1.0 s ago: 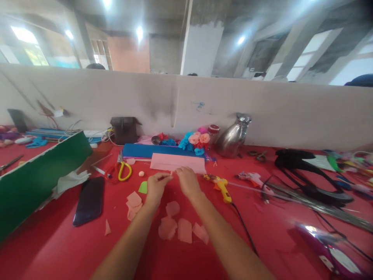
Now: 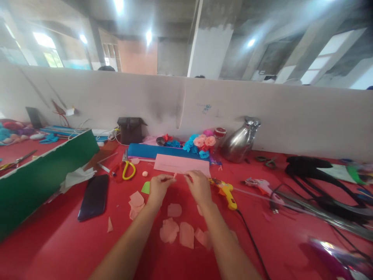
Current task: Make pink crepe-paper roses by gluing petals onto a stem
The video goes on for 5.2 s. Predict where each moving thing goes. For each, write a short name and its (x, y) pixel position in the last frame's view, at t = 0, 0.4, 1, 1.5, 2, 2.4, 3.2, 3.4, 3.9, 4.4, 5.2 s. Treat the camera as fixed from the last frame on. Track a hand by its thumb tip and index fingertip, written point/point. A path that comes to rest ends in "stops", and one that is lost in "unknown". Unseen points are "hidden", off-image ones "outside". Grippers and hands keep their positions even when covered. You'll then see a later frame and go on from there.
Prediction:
right hand: (187, 176)/(184, 176) (185, 177)/(183, 177) (183, 175)/(182, 176) (194, 169)/(194, 170) (189, 171)/(190, 172) (189, 172)/(189, 172) (187, 172)/(187, 172) (188, 172)/(188, 172) stops

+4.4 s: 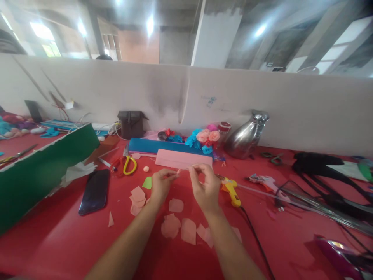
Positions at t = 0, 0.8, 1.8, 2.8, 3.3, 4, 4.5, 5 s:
thin stem with pink paper tip: (178, 172) (182, 174) (177, 172) (172, 170) (179, 177) (177, 174) (187, 179) (177, 173)
left hand: (178, 174)/(177, 174) (182, 177)/(181, 177) (178, 174)/(177, 174) (176, 171)/(174, 170) (181, 181)/(178, 180) (181, 178)/(178, 179) (191, 185)/(190, 184) (181, 174)/(179, 175)

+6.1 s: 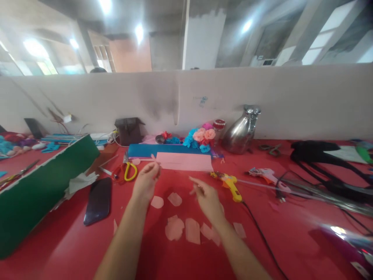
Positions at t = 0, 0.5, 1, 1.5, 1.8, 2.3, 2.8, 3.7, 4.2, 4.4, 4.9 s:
thin stem with pink paper tip: (154, 159) (170, 171) (179, 168) (180, 171) (179, 173) (172, 168) (187, 177) (182, 205) (203, 195) (219, 197) (191, 175)
yellow hot glue gun: (231, 184) (231, 184) (231, 184) (236, 177) (238, 173) (234, 175) (236, 177) (235, 177) (235, 177) (240, 177) (247, 175)
pink crepe-paper petal: (217, 208) (217, 208) (217, 208) (217, 208) (217, 208) (217, 208) (217, 208) (217, 208) (217, 208) (216, 207) (203, 186)
left hand: (160, 165)/(159, 165) (173, 172)/(171, 170) (180, 174)/(179, 173) (180, 175)/(179, 175) (179, 175)/(179, 175) (178, 175)/(176, 174) (184, 182)/(188, 183) (181, 219)/(181, 216) (199, 204)/(202, 206) (212, 205)/(216, 201) (202, 185)/(200, 184)
right hand: (193, 184)/(190, 178) (196, 186)/(191, 181) (227, 175)/(225, 174) unknown

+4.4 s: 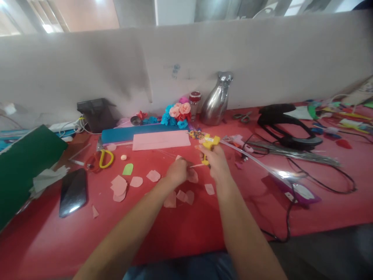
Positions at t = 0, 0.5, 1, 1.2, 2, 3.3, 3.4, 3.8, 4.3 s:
thin stem with pink paper tip: (195, 166) (165, 150) (147, 153) (140, 153) (142, 153) (149, 154) stops
yellow hot glue gun: (208, 144) (214, 141) (192, 145) (183, 150) (175, 154) (166, 159) (166, 159) (167, 158) (164, 160)
pink crepe-paper petal: (192, 174) (176, 158) (157, 158) (152, 158) (151, 159) (152, 163) stops
left hand: (188, 173)/(193, 169) (176, 157)/(175, 157) (157, 159)/(156, 157) (153, 157)/(151, 158) (152, 161)/(151, 162) (152, 163)/(153, 165) stops
right hand: (199, 144)/(203, 143) (204, 142)/(212, 142) (186, 150)/(190, 151) (180, 155)/(186, 159) (175, 160)/(180, 166) (167, 165)/(168, 163) (168, 165)/(169, 163) (168, 163)/(171, 162) (165, 166)/(166, 164)

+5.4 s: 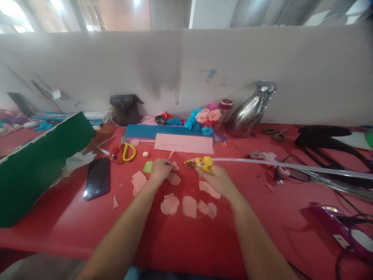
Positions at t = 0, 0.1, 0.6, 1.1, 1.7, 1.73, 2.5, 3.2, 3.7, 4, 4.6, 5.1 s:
thin stem with pink paper tip: (170, 156) (170, 155) (174, 154) (181, 158) (190, 157) (190, 157) (190, 157) (189, 161) stops
yellow hot glue gun: (204, 163) (214, 158) (226, 163) (231, 163) stops
pink crepe-paper petal: (175, 166) (174, 165) (184, 161) (190, 166) (200, 157) (200, 157) (198, 157) (195, 158) stops
left hand: (174, 166)/(174, 168) (174, 165)/(174, 167) (183, 161)/(181, 162) (187, 166)/(183, 167) (188, 161)/(189, 165) (189, 161)/(189, 165) (187, 162)/(189, 167) (188, 164)/(190, 168) (189, 164)/(192, 166) stops
right hand: (198, 167)/(200, 170) (206, 160)/(208, 167) (230, 161)/(231, 162) (192, 164)/(187, 167) (206, 153)/(202, 156) (206, 153)/(202, 156) (204, 155)/(199, 155) (200, 155)/(196, 158) (201, 156)/(197, 161) (200, 155)/(196, 158) (198, 160)/(194, 156) (196, 159)/(194, 156)

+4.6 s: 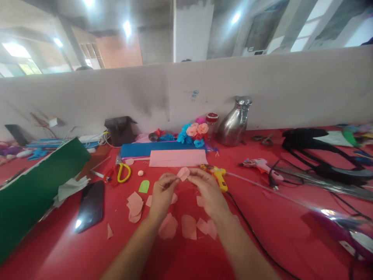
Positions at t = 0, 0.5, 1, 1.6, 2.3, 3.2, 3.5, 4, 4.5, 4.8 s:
right hand: (188, 176)/(184, 172) (186, 175)/(184, 172) (186, 175)/(186, 176) (185, 179)/(185, 181) (187, 178)/(186, 181) (184, 179)/(184, 181) stops

